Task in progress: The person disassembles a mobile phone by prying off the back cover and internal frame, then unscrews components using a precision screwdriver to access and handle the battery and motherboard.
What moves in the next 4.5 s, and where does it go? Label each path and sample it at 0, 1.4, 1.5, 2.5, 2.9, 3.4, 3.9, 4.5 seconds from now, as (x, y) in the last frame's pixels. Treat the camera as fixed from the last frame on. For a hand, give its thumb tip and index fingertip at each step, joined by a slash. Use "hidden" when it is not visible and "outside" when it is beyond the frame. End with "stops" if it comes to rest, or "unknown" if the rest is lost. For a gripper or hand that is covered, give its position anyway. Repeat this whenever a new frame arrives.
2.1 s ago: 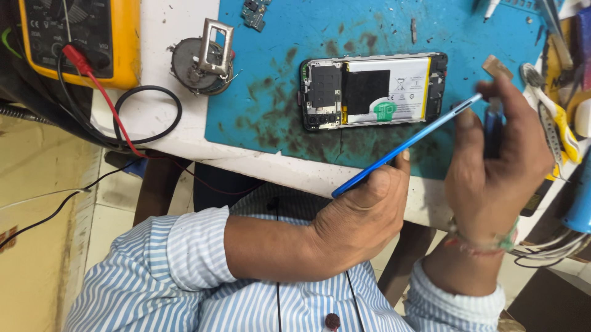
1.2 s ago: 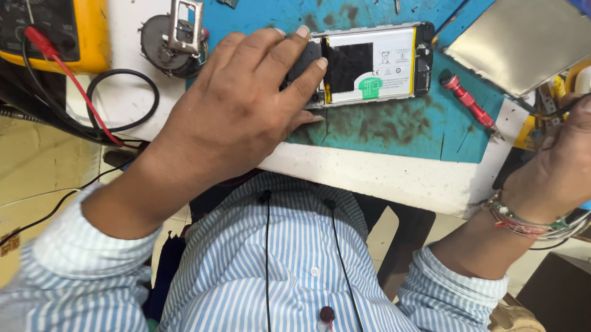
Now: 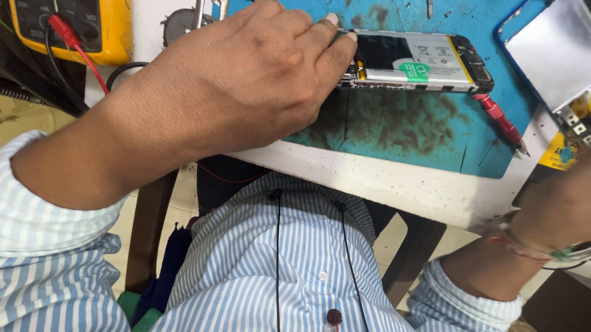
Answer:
opened phone body with battery: (397, 61) (385, 59) (387, 56) (387, 66) (379, 70) (375, 76) (376, 81) (353, 144)
blue-handled precision tool: hidden (434, 131) (433, 130) (450, 129) (454, 129) (454, 127) (453, 151) (407, 254)
left hand: (315, 69)/(343, 27) (334, 62)/(345, 33) (334, 62)/(345, 32) (326, 90)/(348, 36) (327, 95)/(348, 44) (339, 94)/(344, 49) (344, 92)/(342, 60) (351, 34)/(352, 35)

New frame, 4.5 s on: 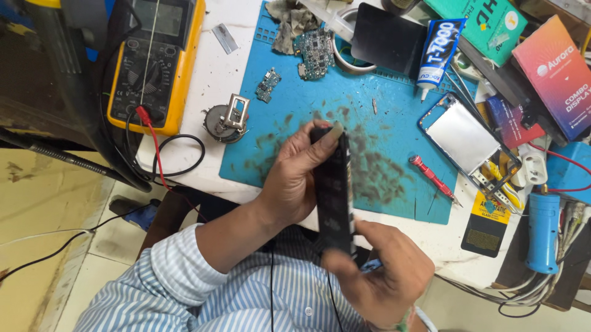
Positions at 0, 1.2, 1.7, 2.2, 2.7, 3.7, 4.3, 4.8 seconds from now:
opened phone body with battery: (334, 196) (324, 269) stops
blue-handled precision tool: (371, 266) hidden (383, 253) hidden hidden hidden hidden hidden
left hand: (330, 136)/(331, 135) (331, 206)/(335, 207) (332, 206)/(336, 208) (332, 206)/(336, 208) (332, 209)/(335, 211) stops
right hand: (338, 241)/(363, 217) (357, 246)/(351, 227) (358, 259)/(352, 239) (363, 247)/(351, 232) (364, 245)/(354, 232) (364, 260)/(351, 243) (362, 270)/(349, 255) (357, 262)/(353, 255)

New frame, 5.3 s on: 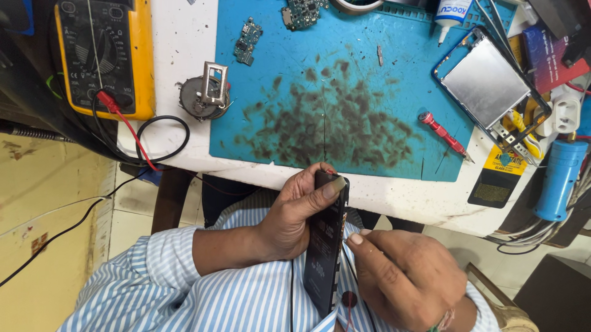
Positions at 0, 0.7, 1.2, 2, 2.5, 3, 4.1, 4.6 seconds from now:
right hand: (363, 242)/(355, 235) (367, 239)/(367, 233) (365, 243)/(362, 237) (370, 242)/(365, 233) (370, 243)/(368, 237) (371, 259)/(360, 243) (363, 236)/(364, 229) (368, 226)/(366, 221)

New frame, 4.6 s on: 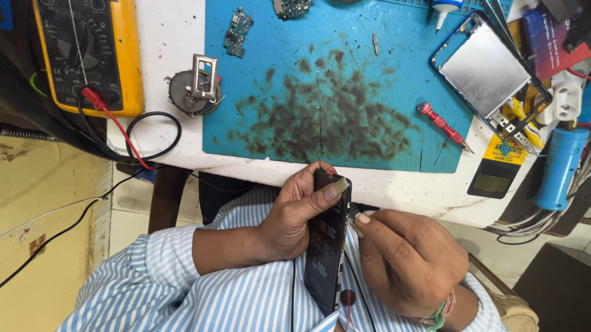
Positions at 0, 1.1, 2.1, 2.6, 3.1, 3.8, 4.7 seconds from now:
blue-handled precision tool: hidden (451, 282) (390, 257) (388, 251) (384, 248) (373, 253) (375, 251)
left hand: (334, 187)/(335, 179) (331, 190)/(331, 181) (329, 190)/(332, 186) (329, 192)/(333, 189) (331, 195)/(334, 191) stops
right hand: (366, 221)/(364, 216) (362, 286)/(347, 268) (349, 292)/(369, 229) (350, 262)/(361, 240) (346, 268)/(357, 246) (334, 296)/(345, 250) (334, 289)/(346, 245)

